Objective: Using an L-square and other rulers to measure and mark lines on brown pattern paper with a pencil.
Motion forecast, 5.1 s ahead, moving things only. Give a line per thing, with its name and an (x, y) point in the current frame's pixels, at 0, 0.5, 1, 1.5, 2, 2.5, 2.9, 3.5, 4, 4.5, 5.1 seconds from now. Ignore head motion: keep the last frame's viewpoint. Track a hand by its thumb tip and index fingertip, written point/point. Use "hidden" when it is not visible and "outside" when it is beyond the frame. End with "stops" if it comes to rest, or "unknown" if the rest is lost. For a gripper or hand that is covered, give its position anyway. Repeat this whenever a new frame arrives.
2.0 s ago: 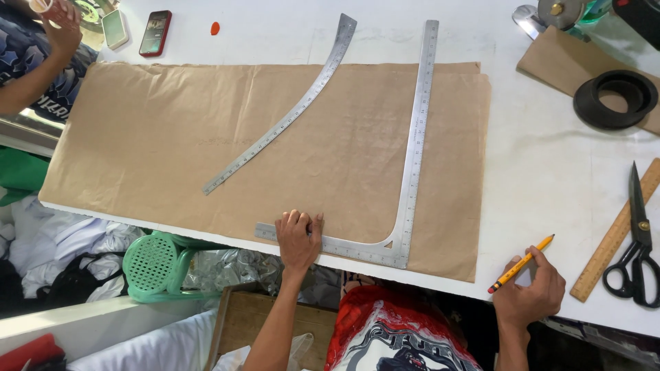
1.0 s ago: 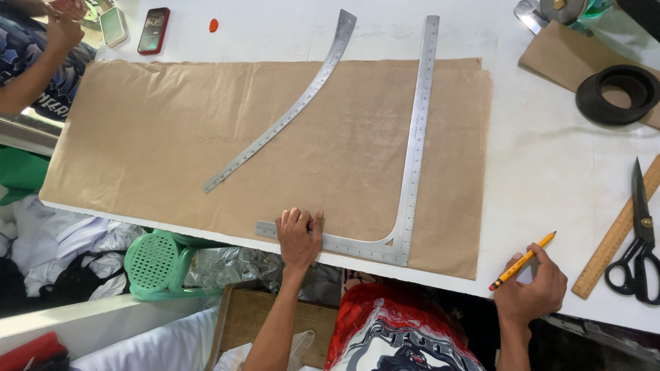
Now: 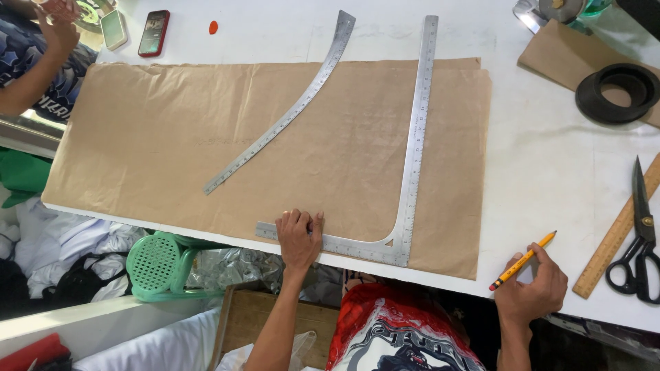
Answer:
yellow pencil: (524, 260) (523, 260) (523, 260) (523, 260) (524, 262) (535, 270) (537, 264) (534, 264) stops

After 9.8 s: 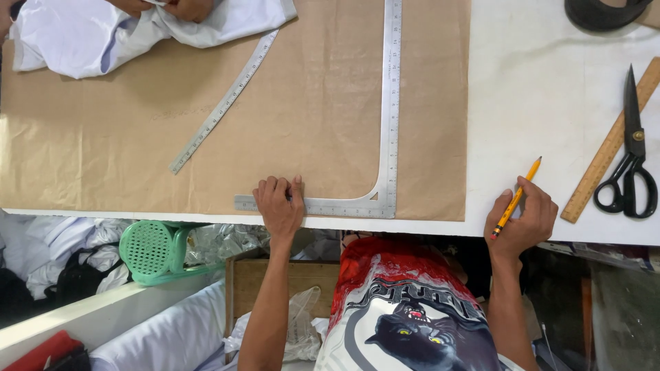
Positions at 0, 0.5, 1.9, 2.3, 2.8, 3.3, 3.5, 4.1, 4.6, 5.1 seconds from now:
yellow pencil: (517, 198) (517, 199) (534, 44) (509, 48) (527, 50) (527, 58) (503, 65) (493, 76) stops
left hand: (297, 177)/(290, 194) (296, 178)/(290, 194) (480, 40)/(471, 29) (449, 47)/(445, 54) (438, 59)/(440, 61) (438, 60)/(441, 60) (436, 64)/(438, 62) (430, 65)/(435, 63) stops
right hand: (511, 190)/(521, 179) (514, 189)/(521, 179) (515, 23)/(521, 19) (487, 34)/(490, 47) (499, 37)/(495, 28) (465, 52)/(484, 60) (448, 62)/(463, 60) (456, 80)/(460, 74) (459, 74)/(463, 71) (464, 70)/(467, 66)

